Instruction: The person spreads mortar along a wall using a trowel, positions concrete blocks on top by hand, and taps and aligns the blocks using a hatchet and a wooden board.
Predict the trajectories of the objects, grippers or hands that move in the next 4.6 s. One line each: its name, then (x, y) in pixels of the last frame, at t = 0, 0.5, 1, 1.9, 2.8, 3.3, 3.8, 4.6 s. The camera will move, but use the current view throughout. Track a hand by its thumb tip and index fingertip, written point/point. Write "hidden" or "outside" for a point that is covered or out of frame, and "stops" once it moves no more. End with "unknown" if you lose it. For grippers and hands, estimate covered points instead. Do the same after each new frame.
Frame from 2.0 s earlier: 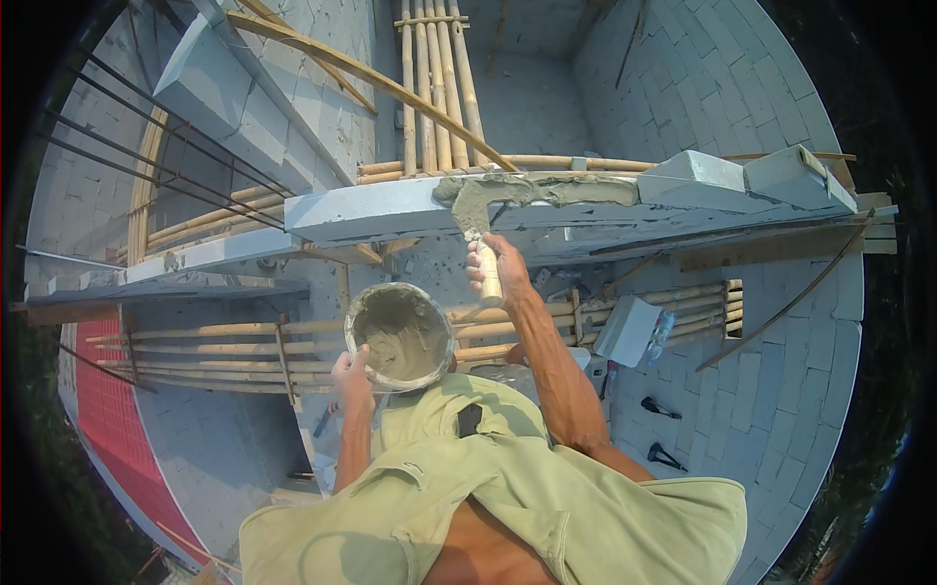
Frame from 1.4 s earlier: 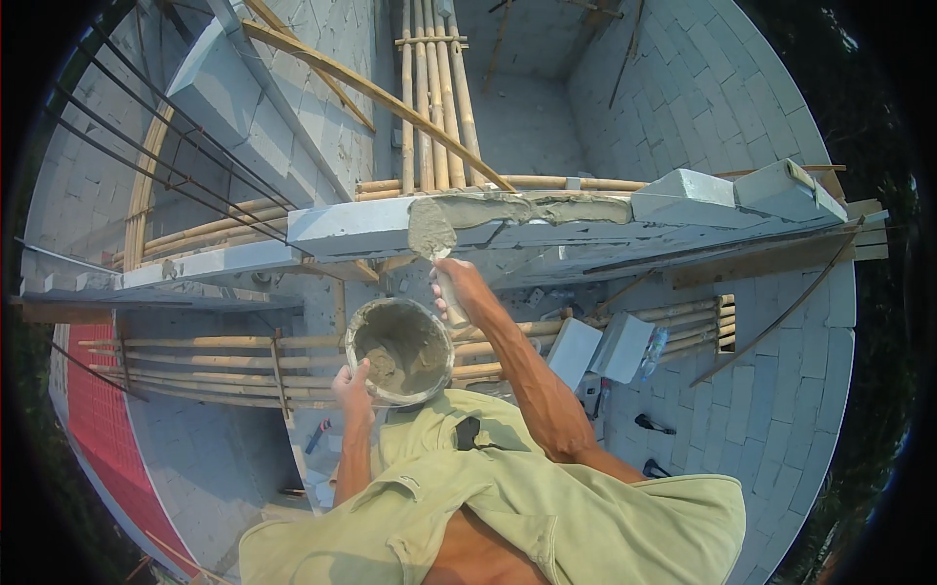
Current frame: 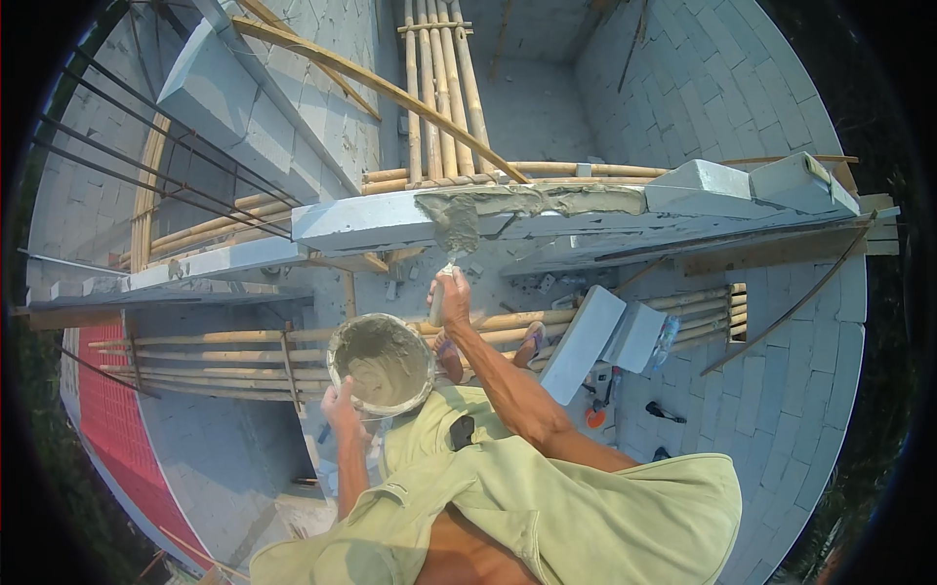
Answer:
mortar bucket: (381, 364) (389, 353) (451, 314) (557, 280) (514, 342) (514, 340) (530, 333) (511, 321)
trowel: (452, 256) (443, 240) (452, 313) (555, 304) (653, 231) (647, 234) (644, 217) (633, 223)
left hand: (346, 375)/(346, 383) (359, 359)/(358, 369) (429, 322)/(416, 336) (520, 281)/(505, 301) (480, 346)/(477, 363) (479, 348)/(477, 354) (500, 335)/(500, 341) (484, 320)/(482, 318)
right hand: (440, 269)/(440, 271) (444, 271)/(454, 256) (481, 343)/(483, 331) (611, 337)/(602, 337) (700, 250)/(684, 246) (695, 251)/(679, 249) (700, 232)/(684, 231) (659, 235)/(654, 235)

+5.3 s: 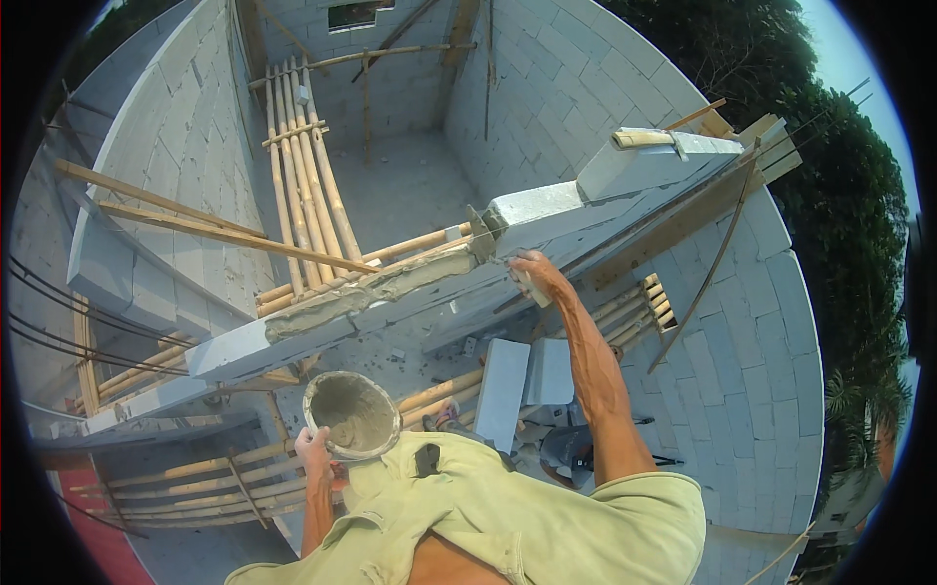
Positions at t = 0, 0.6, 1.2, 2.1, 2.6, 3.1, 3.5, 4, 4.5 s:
mortar bucket: (351, 415) (352, 409) (386, 415) (423, 425) stops
trowel: (495, 253) (538, 284) (388, 429) (409, 444) (409, 444) (409, 444) (409, 444) (409, 444) hidden
long white concrete block: (501, 393) (501, 393) (501, 393) (501, 393) (506, 380) (504, 376) (502, 378) (525, 366) (481, 401)
left hand: (325, 425)/(320, 431) (329, 419)/(324, 424) (359, 426)/(360, 430) (392, 427)/(388, 421) (390, 432)/(391, 427) (369, 435)/(364, 423) (372, 447)/(364, 439) (516, 416)/(531, 401) (471, 433)/(476, 417)
right hand: (510, 258)/(507, 263) (559, 290)/(563, 294) (405, 437)/(403, 429) (487, 451)/(496, 449) (513, 396)/(517, 399) (505, 404)/(515, 400) (488, 403)/(502, 396) (501, 424)/(515, 408) (499, 449)/(513, 413)

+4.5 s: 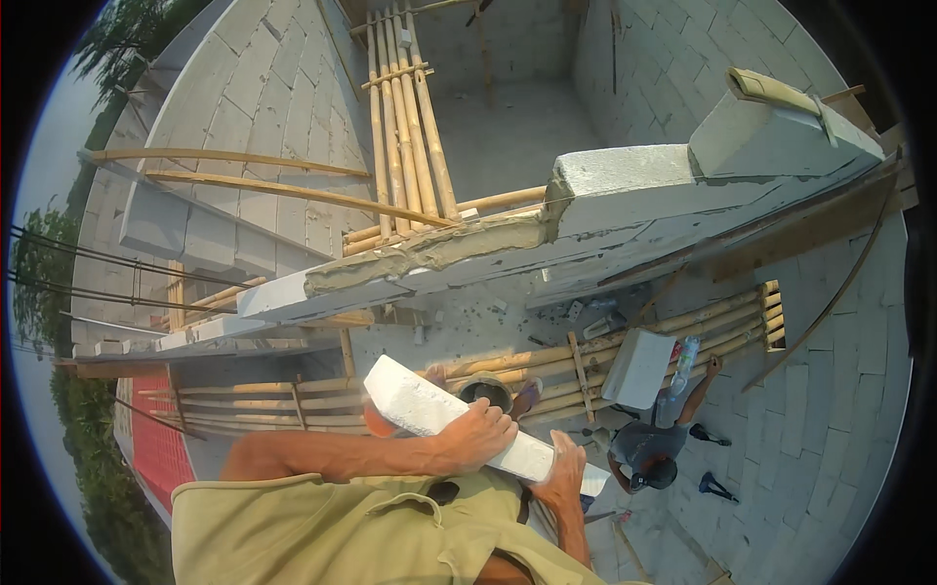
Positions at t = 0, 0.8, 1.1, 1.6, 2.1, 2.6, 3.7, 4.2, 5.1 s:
long white concrete block: (480, 427) (261, 204) (332, 206) (369, 230) (382, 234) (382, 240) (374, 240) (402, 237) (398, 233)
hatchet with wooden handle: (790, 98) (790, 98) (790, 98) (790, 98) (790, 98) (790, 98) (790, 98) (788, 97) (766, 102)
left hand: (490, 441)/(502, 424) (198, 276)/(176, 200) (278, 254)/(268, 190) (317, 273)/(314, 216) (331, 278)/(330, 219) stops
right hand: (524, 461)/(552, 428) (300, 229)/(249, 142) (377, 226)/(345, 157) (410, 252)/(386, 187) (423, 257)/(402, 197) (425, 255)/(404, 198) (429, 253)/(409, 194) (714, 66)/(772, 78) (739, 113)/(727, 111)

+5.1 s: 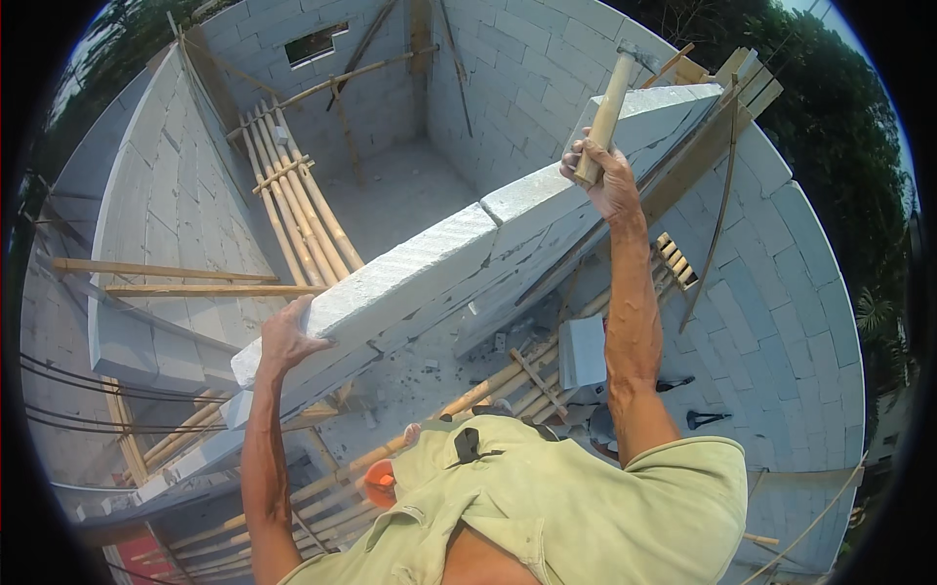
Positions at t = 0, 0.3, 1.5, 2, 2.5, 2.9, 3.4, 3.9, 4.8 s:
long white concrete block: (375, 292) (377, 289) (364, 304) (351, 314) (372, 301) stops
hatchet with wooden handle: (609, 111) (513, 216) (477, 257) (259, 336) (203, 377) (205, 389) (261, 340) (443, 278) (661, 122)
left hand: (333, 340)/(312, 296) (333, 340)/(312, 296) (353, 329)/(319, 296) (291, 382)/(256, 366) (298, 374)/(284, 354) (297, 377)/(284, 358) (293, 379)/(275, 354) (289, 383)/(281, 367) (353, 467)/(333, 457)
right hand: (594, 129)/(586, 129) (525, 265)/(528, 253) (470, 320)/(476, 323) (295, 339)/(259, 320) (187, 350)/(193, 347) (183, 358)/(187, 353) (307, 369)/(313, 351) (453, 325)/(469, 325) (651, 109)/(642, 112)

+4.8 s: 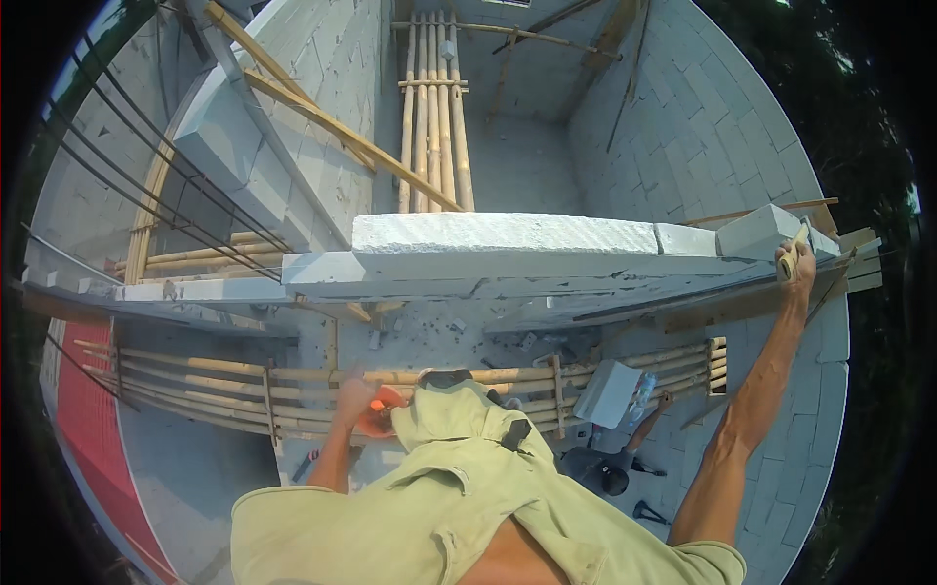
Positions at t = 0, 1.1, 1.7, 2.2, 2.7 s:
left hand: (378, 383)/(362, 362) (369, 428)/(370, 432) (360, 409)/(361, 412) (357, 432)/(345, 437) (358, 392)/(361, 403)
right hand: (797, 236)/(789, 233) (531, 484)/(540, 483) (483, 465)/(492, 463) (435, 480)/(441, 480) (426, 491)/(431, 490)

